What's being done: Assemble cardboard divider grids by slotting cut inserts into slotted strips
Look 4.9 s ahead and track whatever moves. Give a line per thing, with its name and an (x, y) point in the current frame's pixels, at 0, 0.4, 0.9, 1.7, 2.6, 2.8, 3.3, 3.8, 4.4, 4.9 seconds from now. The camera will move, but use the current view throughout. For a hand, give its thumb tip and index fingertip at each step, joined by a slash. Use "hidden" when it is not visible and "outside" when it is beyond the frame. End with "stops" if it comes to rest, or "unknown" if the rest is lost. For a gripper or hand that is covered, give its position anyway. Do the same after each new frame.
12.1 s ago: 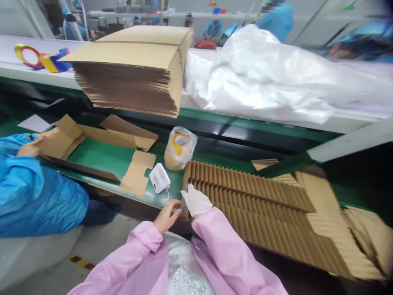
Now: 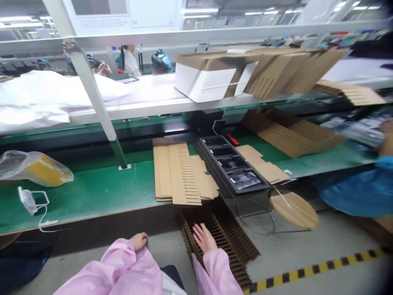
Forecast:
long slotted cardboard strip: (184, 174) (183, 175) (191, 205) (109, 181) (106, 183) (106, 184) (105, 184) (105, 183) (105, 177) (108, 168)
notched cardboard insert: (204, 177) (204, 177) (204, 177) (197, 183) (157, 171) (157, 175) (154, 182) (152, 183) stops
left hand: (147, 240)/(151, 241) (134, 214)/(139, 212) (145, 188)/(155, 182) (116, 176)/(117, 177) (115, 178)/(115, 180) (115, 179)/(116, 180) (115, 179)/(115, 180) (115, 179)/(116, 181) (115, 173)/(114, 175) (116, 165)/(117, 166)
right hand: (196, 215)/(193, 214) (196, 203)/(195, 203) (211, 227)/(211, 227) (203, 193)/(224, 195) (159, 188)/(164, 191) (160, 191)/(166, 195) (158, 200)/(162, 201) (158, 201)/(157, 198) (151, 200)/(153, 198) (157, 196)/(156, 197)

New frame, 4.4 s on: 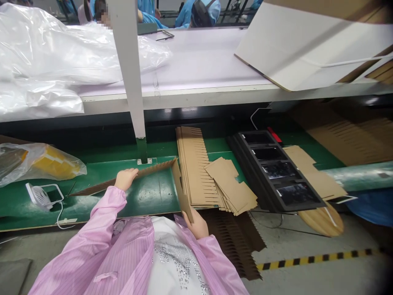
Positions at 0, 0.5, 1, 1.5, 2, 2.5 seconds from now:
long slotted cardboard strip: (125, 178) (127, 165) (131, 171) (128, 163) stops
notched cardboard insert: (182, 192) (189, 193) (191, 188) (179, 180) stops
left hand: (137, 173)/(135, 175) (137, 162)/(138, 163) (141, 168)/(143, 167) (141, 163)/(143, 153) (165, 195)/(171, 187) (167, 196)/(173, 189)
right hand: (185, 212)/(183, 205) (194, 211)/(189, 207) (196, 209)/(194, 208) (184, 209)/(183, 196) (217, 199)/(223, 196) (211, 196)/(218, 192)

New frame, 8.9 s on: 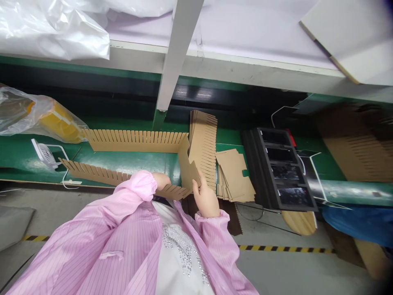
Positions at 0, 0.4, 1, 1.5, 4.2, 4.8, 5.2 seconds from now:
long slotted cardboard strip: (136, 140) (136, 140) (136, 140) (137, 152) (129, 148) stops
notched cardboard insert: (189, 166) (187, 162) (180, 157) (179, 155) (183, 181) stops
long slotted cardboard strip: (123, 178) (128, 176) (130, 188) (138, 192) stops
notched cardboard insert: (235, 175) (235, 175) (235, 175) (235, 175) (213, 161) (44, 164) (36, 146)
left hand: (162, 190)/(165, 192) (163, 184)/(170, 187) (158, 184)/(165, 182) (148, 160)/(150, 150) (143, 183)/(133, 154) (49, 201)/(54, 196) unknown
right hand: (194, 182)/(198, 170) (196, 177)/(194, 167) (185, 179)/(185, 170) (183, 167)/(189, 157) (214, 181)/(214, 177) (75, 139)/(76, 124) (71, 134)/(76, 126)

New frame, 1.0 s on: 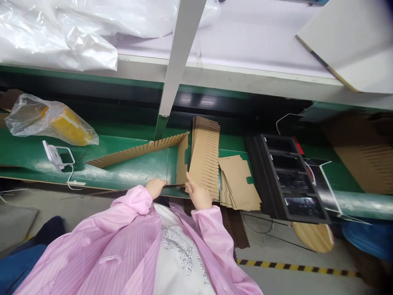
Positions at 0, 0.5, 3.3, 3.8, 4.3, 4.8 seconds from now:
notched cardboard insert: (182, 161) (181, 160) (185, 186) stops
long slotted cardboard strip: (132, 191) (140, 195) (140, 195) (140, 195) (140, 195) (126, 194)
notched cardboard insert: (239, 183) (239, 183) (213, 165) (53, 162) (46, 146) (46, 166)
left hand: (159, 187)/(167, 186) (150, 163)/(153, 153) (144, 184)/(136, 155) (55, 197)/(60, 194) unknown
right hand: (187, 183)/(186, 174) (185, 171)/(191, 161) (215, 186)/(215, 182) (83, 140)/(85, 127) (80, 136)/(84, 129) (74, 145)/(81, 138)

